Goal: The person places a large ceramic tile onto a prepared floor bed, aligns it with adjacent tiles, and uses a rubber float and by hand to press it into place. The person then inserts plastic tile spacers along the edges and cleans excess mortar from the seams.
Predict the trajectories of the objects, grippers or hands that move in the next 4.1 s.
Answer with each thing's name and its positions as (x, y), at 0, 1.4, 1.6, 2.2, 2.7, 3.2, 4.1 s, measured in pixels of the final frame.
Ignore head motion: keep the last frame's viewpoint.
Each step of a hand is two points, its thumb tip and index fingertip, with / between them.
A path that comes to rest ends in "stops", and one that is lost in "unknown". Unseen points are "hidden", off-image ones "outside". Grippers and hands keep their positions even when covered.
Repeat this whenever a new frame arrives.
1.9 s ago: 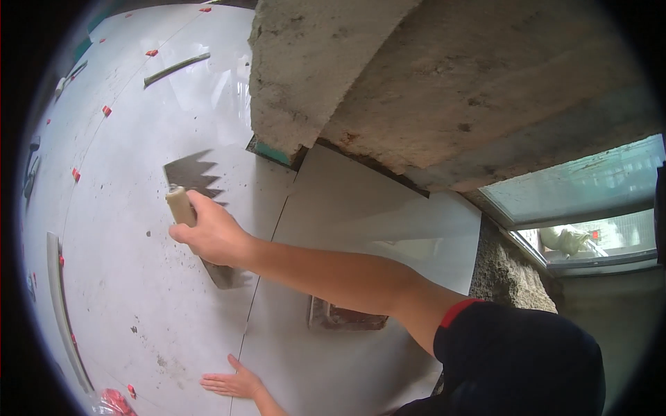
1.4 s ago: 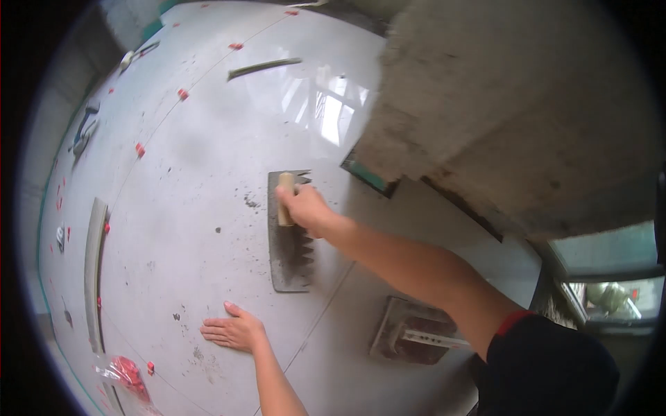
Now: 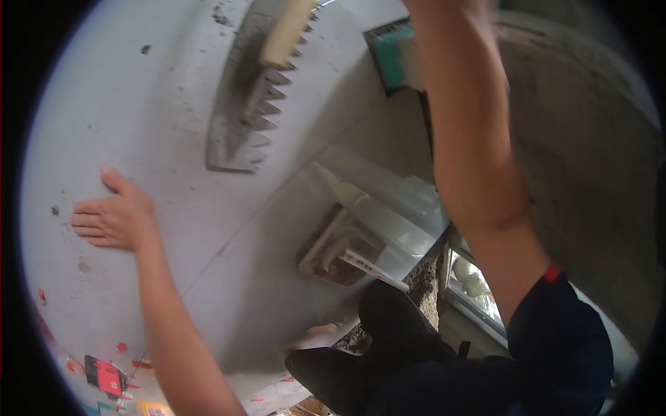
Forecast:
left hand: (109, 166)/(72, 210) (263, 358)/(252, 365) (262, 359)/(247, 368) (259, 359)/(244, 368) (262, 362)/(246, 371) (262, 361)/(245, 370) (257, 360)/(242, 370)

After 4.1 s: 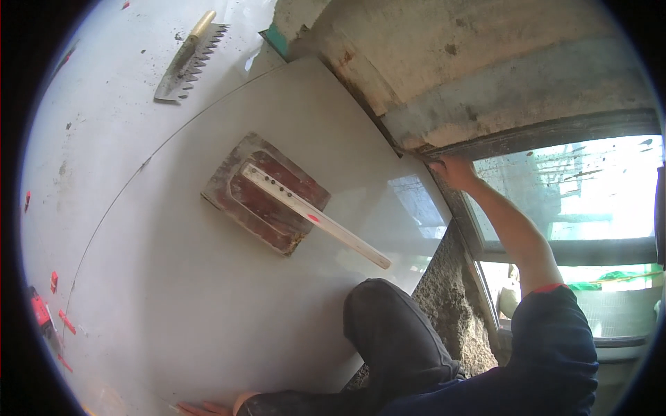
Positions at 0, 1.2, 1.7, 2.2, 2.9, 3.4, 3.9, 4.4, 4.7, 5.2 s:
long metal chisel: (425, 158) (419, 151) hidden hidden hidden (238, 291) (207, 318) stops
left hand: (203, 402)/(180, 406) (203, 405)/(183, 408) outside outside outside (159, 381)/(159, 387) (89, 341)/(78, 360) (73, 304)/(55, 312) unknown
right hand: (434, 165)/(442, 167) (427, 159)/(439, 155) (433, 141)/(430, 135) (446, 137)/(440, 132) (450, 170)/(450, 165) (278, 299)/(284, 291) (205, 288)/(198, 265) (76, 188)/(77, 153) (76, 170)/(79, 137) unknown

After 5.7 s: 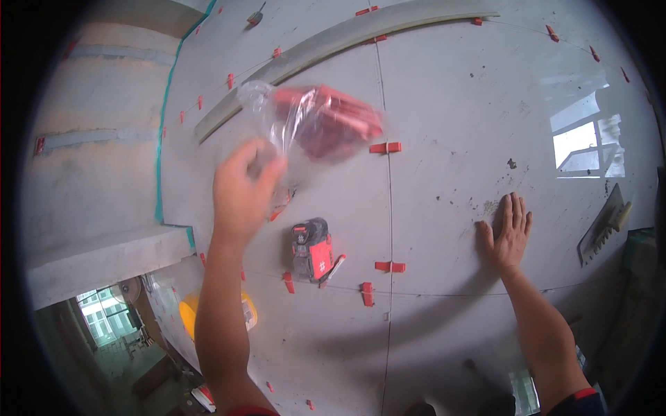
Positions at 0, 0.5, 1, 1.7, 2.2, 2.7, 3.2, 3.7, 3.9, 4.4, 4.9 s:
plastic bag of red wedges: (325, 123) (342, 372) (341, 378) (341, 384) (341, 384) (341, 384) (349, 382) (340, 393) stops
clear and orange bag of spacers: (281, 202) (281, 202) (299, 171) outside outside outside stops
red leveling wedge: hidden hidden hidden hidden hidden hidden hidden outside outside (413, 408) (401, 378)
red leveling wedge: hidden hidden hidden hidden hidden hidden hidden (350, 408) outside (383, 388) (387, 383)
left hand: (275, 164)/(270, 157) (328, 400)/(330, 399) (282, 186)/(271, 169) (284, 387)/(279, 379) outside (361, 400)/(354, 395) (346, 379)/(338, 375) (352, 412)/(348, 408) outside (390, 389)/(383, 388) (388, 383)/(381, 382)

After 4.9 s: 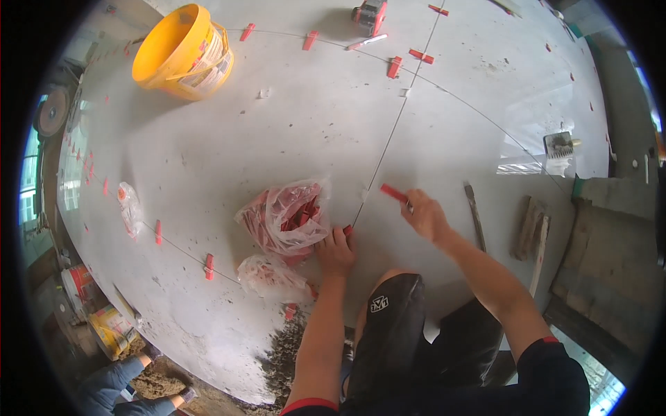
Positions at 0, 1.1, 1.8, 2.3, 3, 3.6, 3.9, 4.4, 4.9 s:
red leveling wedge: (394, 193) (363, 194) (387, 190) (387, 190) (387, 190) (387, 190) (387, 190) (387, 190) hidden
red leveling wedge: (349, 232) (356, 233) (417, 198) (438, 139) (419, 96) (404, 93) stops
left hand: (350, 232)/(339, 230) (356, 233)/(347, 232) (419, 216)/(417, 190) (426, 176)/(417, 137) (405, 157)/(396, 128) (400, 155)/(389, 125) (399, 155)/(389, 125) (410, 157)/(394, 126) (400, 152)/(385, 124)
right hand: (407, 199)/(412, 195) (368, 194)/(383, 194) (418, 212)/(413, 210) (437, 150)/(441, 147) (422, 103)/(421, 98) (403, 98)/(414, 96) (385, 97)/(411, 97) (403, 92)/(413, 95) (433, 209)/(452, 186)

